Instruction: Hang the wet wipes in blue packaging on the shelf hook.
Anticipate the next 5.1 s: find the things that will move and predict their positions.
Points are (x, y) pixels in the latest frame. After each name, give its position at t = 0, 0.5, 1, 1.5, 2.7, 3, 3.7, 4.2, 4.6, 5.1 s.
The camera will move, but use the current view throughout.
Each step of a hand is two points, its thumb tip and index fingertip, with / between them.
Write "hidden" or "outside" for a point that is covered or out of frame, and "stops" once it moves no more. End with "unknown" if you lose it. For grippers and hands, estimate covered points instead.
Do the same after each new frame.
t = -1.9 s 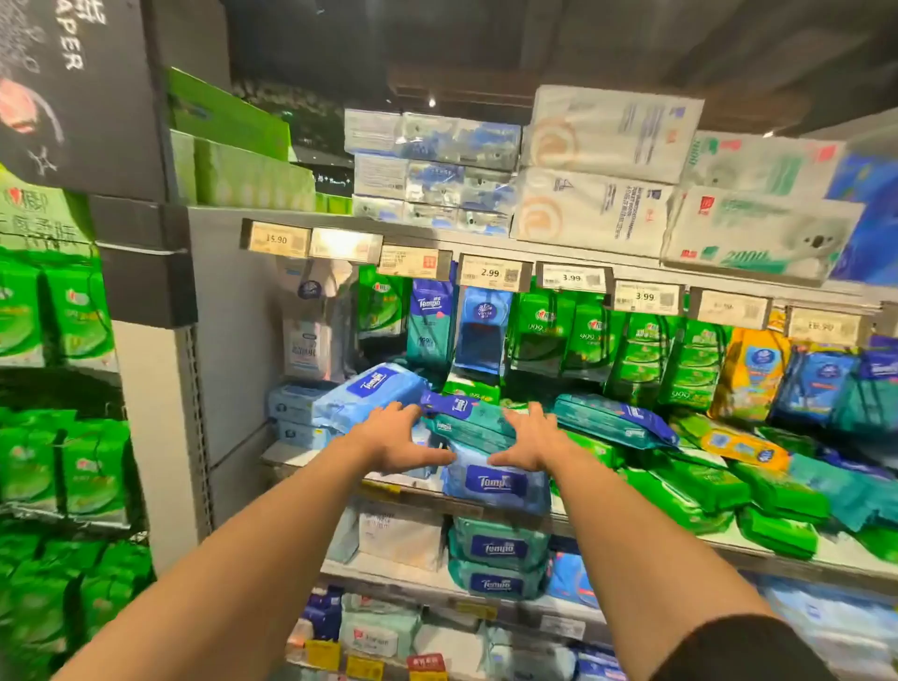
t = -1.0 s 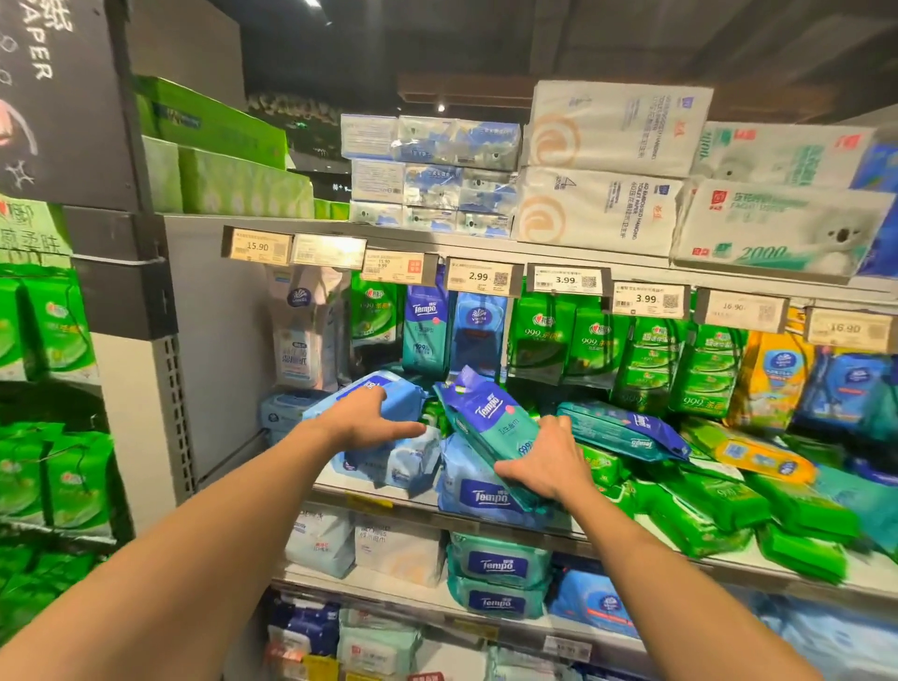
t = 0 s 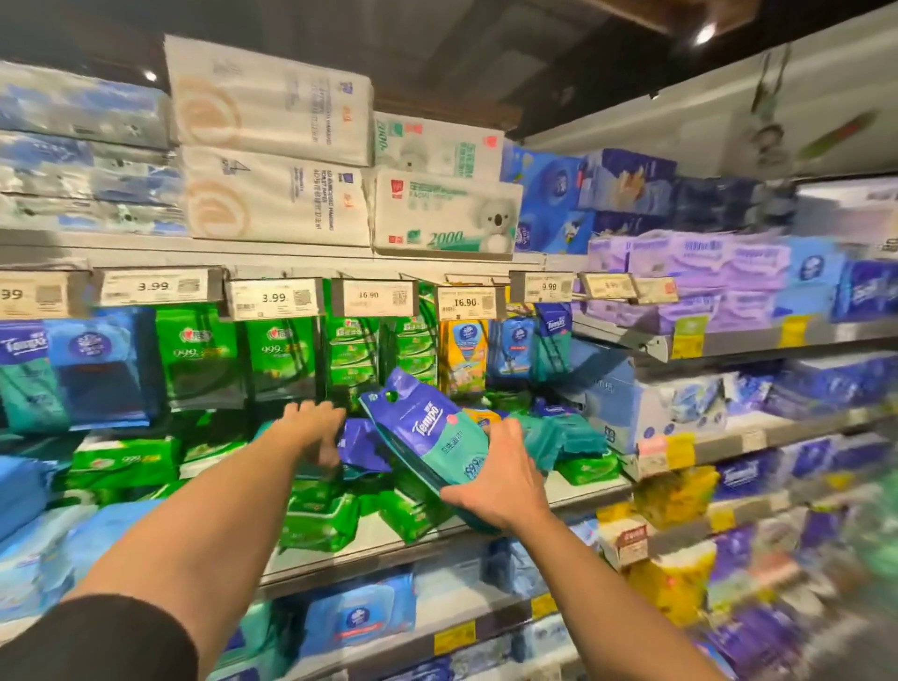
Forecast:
blue and teal Tempo wipes pack: (432, 442) (323, 416) (42, 521) (104, 500) (115, 470) (96, 486) (129, 501) (135, 491) (95, 490) (89, 491)
blue and teal Tempo wipes pack: (351, 444) (231, 423) outside outside outside outside outside outside outside outside
left hand: (336, 472)/(337, 424) (242, 461)/(209, 414) outside outside outside outside outside outside outside outside
right hand: (437, 488)/(482, 439) (319, 472)/(376, 418) (38, 597)/(143, 519) (94, 573)/(188, 502) (110, 523)/(191, 467) (88, 544)/(177, 484) (128, 566)/(202, 502) (134, 550)/(208, 489) (95, 554)/(177, 489) (93, 554)/(170, 489)

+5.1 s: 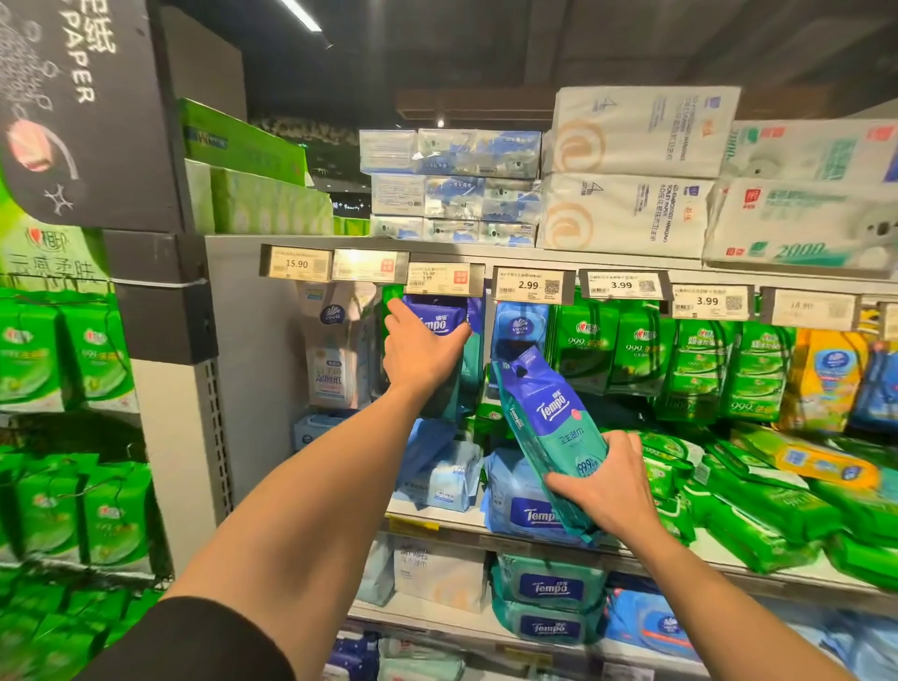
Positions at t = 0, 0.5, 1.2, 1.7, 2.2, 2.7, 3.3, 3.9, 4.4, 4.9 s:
blue and teal Tempo wipes pack: (554, 433) (565, 432) (565, 440) (561, 438) (468, 387) (447, 380) (449, 360) (450, 345) (456, 340) (448, 347)
blue and teal Tempo wipes pack: (438, 347) (446, 350) (458, 333) (456, 336) hidden hidden hidden hidden hidden hidden
left hand: (469, 322)/(406, 310) (478, 330)/(419, 318) (478, 318)/(420, 304) (488, 322)/(422, 309) (410, 376)/(392, 374) (354, 385)/(333, 382) (377, 381)/(357, 375) (380, 375)/(360, 370) (361, 352)/(343, 344) (422, 392)/(400, 383)
right hand: (547, 479)/(593, 447) (555, 476)/(601, 446) (553, 483)/(597, 457) (542, 481)/(593, 457) (438, 433)/(501, 416) (412, 415)/(476, 411) (412, 384)/(475, 383) (416, 376)/(473, 372) (421, 363)/(470, 375) (431, 378)/(467, 383)

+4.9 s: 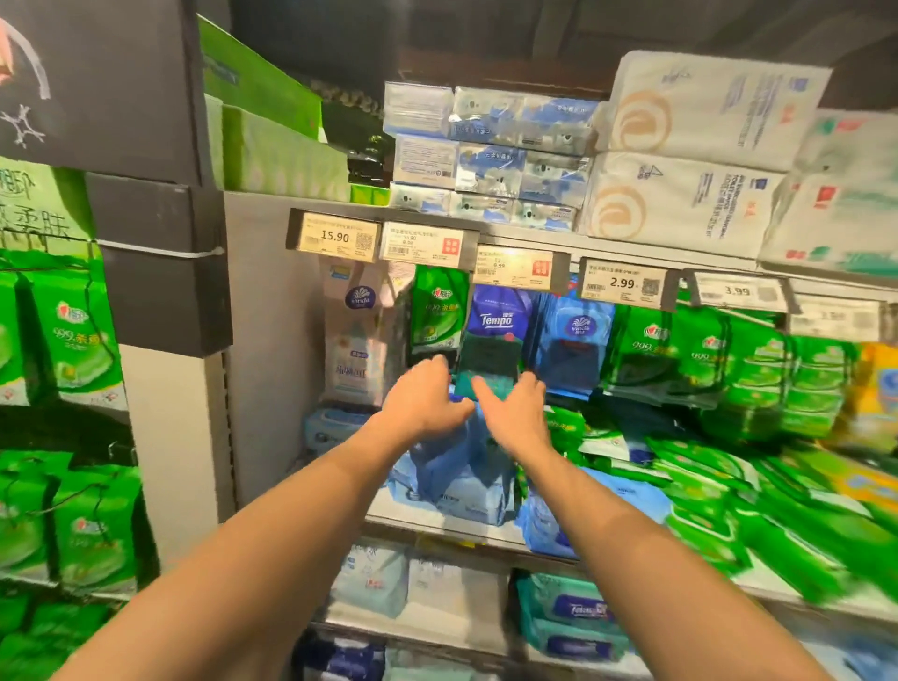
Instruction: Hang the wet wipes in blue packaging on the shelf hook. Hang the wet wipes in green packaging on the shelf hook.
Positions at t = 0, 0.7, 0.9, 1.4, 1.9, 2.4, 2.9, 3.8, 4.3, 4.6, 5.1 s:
green wet wipes pack: hidden (705, 471) (705, 471) (705, 471) (709, 472) (734, 488) (809, 403) (794, 394) (738, 371) (734, 371) (743, 370)
left hand: (471, 398)/(444, 385) (742, 515)/(689, 463) (767, 524)/(713, 467) (716, 488)/(674, 440) (720, 481)/(674, 439) (702, 471)/(656, 434) (698, 479)/(652, 442) (689, 467)/(648, 432) (675, 454)/(634, 416) (667, 455)/(626, 415) (663, 469)/(618, 434)
right hand: (477, 381)/(513, 386) (859, 568)/(888, 518) (873, 566)/(897, 511) (756, 483)/(766, 475) (723, 484)/(732, 460) (735, 488)/(744, 467) (793, 416)/(778, 396) (771, 386)/(754, 389) (724, 384)/(725, 367) (717, 373)/(724, 384) (834, 415)/(832, 424)

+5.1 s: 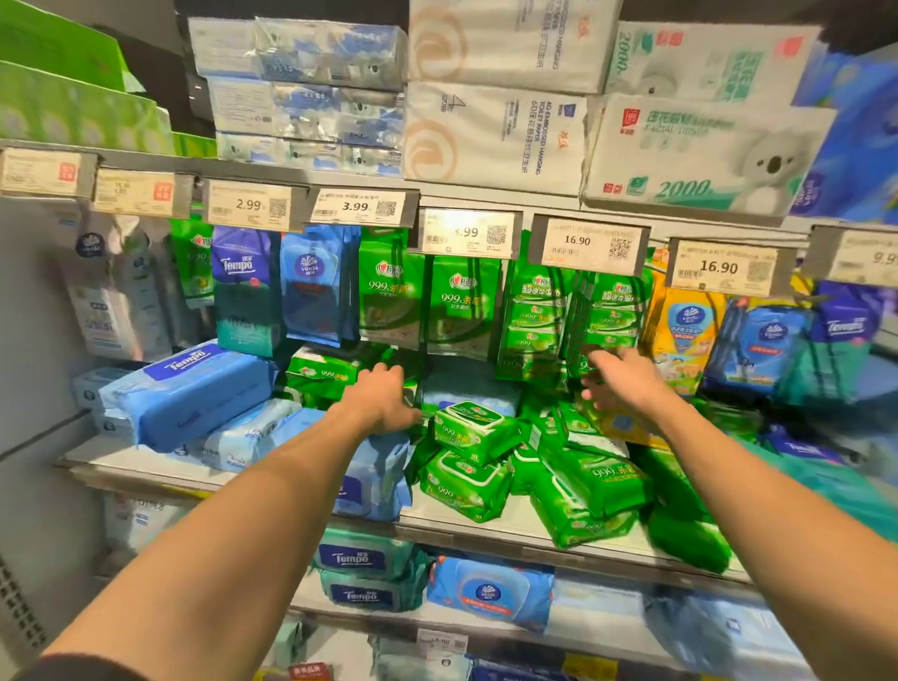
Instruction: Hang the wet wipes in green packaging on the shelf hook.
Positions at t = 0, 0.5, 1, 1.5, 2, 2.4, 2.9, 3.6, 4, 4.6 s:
green wet wipes pack: (406, 374) (406, 374) (391, 377) (386, 392) (447, 408) (403, 316) (362, 297) (384, 287) stops
left hand: (424, 414)/(397, 382) (391, 412)/(369, 396) (317, 393)/(302, 370) (321, 404)/(307, 382) (395, 407)/(378, 384) (381, 409)/(371, 394) (358, 406)/(352, 391) (366, 398)/(357, 381) (407, 434)/(390, 393) (351, 423)/(327, 386)
right hand: (585, 351)/(594, 361) (449, 398)/(456, 408) (390, 382)/(420, 377) (405, 402)/(408, 396) (470, 458)/(459, 428) (407, 350)/(419, 334) (365, 331)/(389, 309) (404, 297)/(426, 336) (426, 379)/(447, 419) (422, 425)/(432, 425)

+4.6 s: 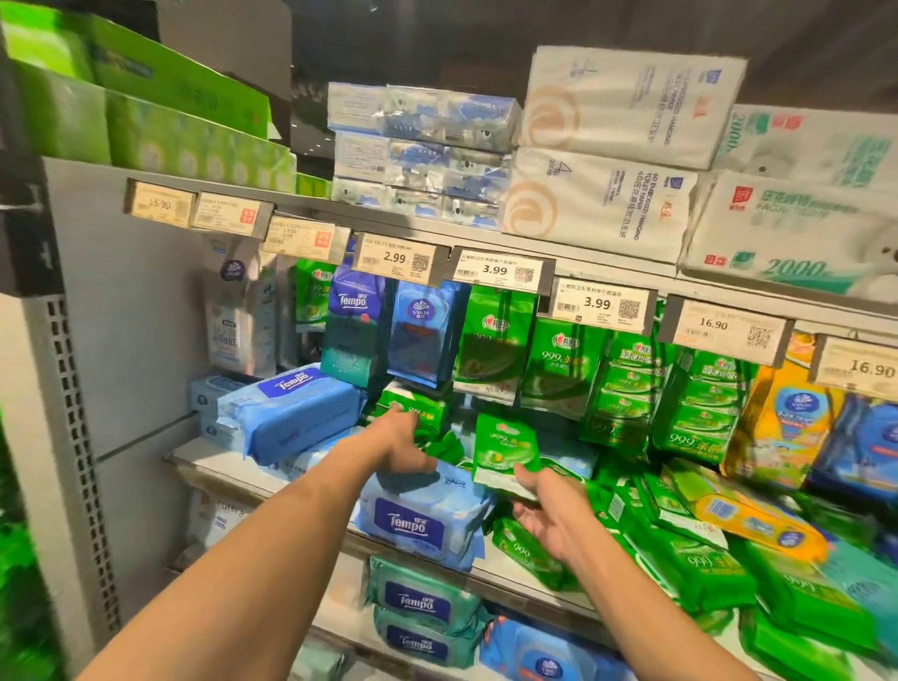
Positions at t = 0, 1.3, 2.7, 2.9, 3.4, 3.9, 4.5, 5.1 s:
green wet wipes pack: (505, 452) (579, 397) (572, 392) (575, 386) (571, 389) (565, 369) (566, 358) (566, 358)
left hand: (436, 465)/(411, 422) (490, 480)/(469, 433) (472, 476)/(452, 439) (478, 475)/(457, 436) (481, 471)/(461, 434) (500, 470)/(475, 423) (568, 526)/(544, 475) (655, 544)/(632, 482)
right hand: (508, 478)/(515, 479) (573, 417)/(580, 390) (583, 386)/(591, 398) (586, 380)/(588, 389) (578, 381)/(587, 397) (570, 387)/(581, 412) (670, 572)/(674, 506) (682, 503)/(709, 533)

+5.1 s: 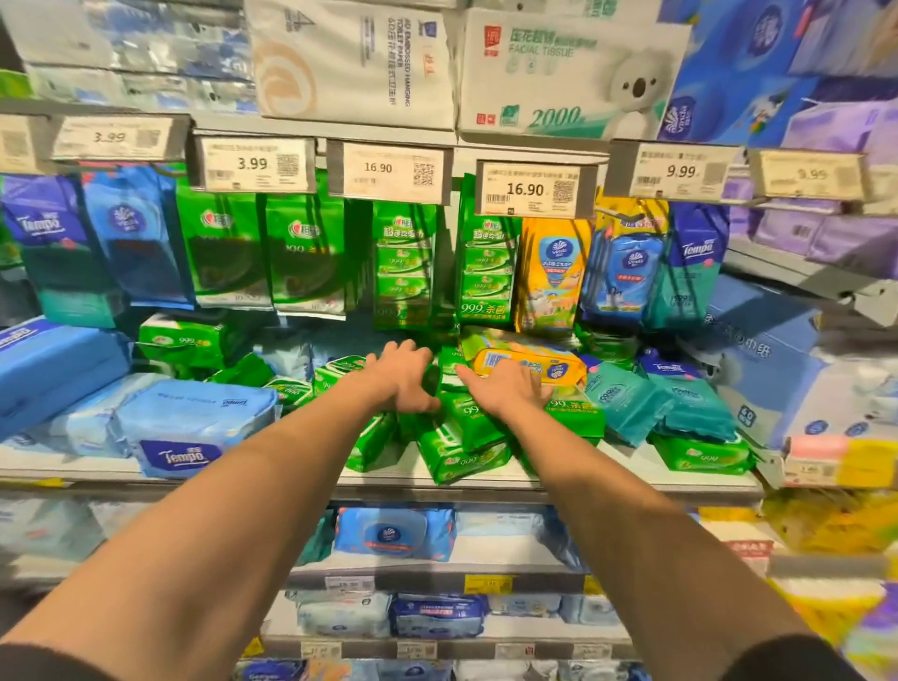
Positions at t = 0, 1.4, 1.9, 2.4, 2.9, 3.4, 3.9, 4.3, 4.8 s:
green wet wipes pack: (456, 374) (161, 280) (161, 244) (143, 249) (123, 247) (131, 244) (129, 251) (121, 274) (120, 249)
left hand: (441, 406)/(426, 357) (176, 426)/(187, 364) (155, 407)/(160, 354) (173, 408)/(174, 359) (185, 406)/(189, 358) (176, 400)/(181, 351) (182, 404)/(186, 353) (167, 408)/(168, 357) (176, 410)/(179, 358)
right hand: (459, 364)/(493, 384) (208, 309)/(227, 273) (192, 251)/(237, 234) (175, 241)/(228, 227) (132, 208)/(207, 231) (173, 218)/(209, 230) (163, 221)/(209, 239) (165, 251)/(192, 269) (167, 230)/(189, 242)

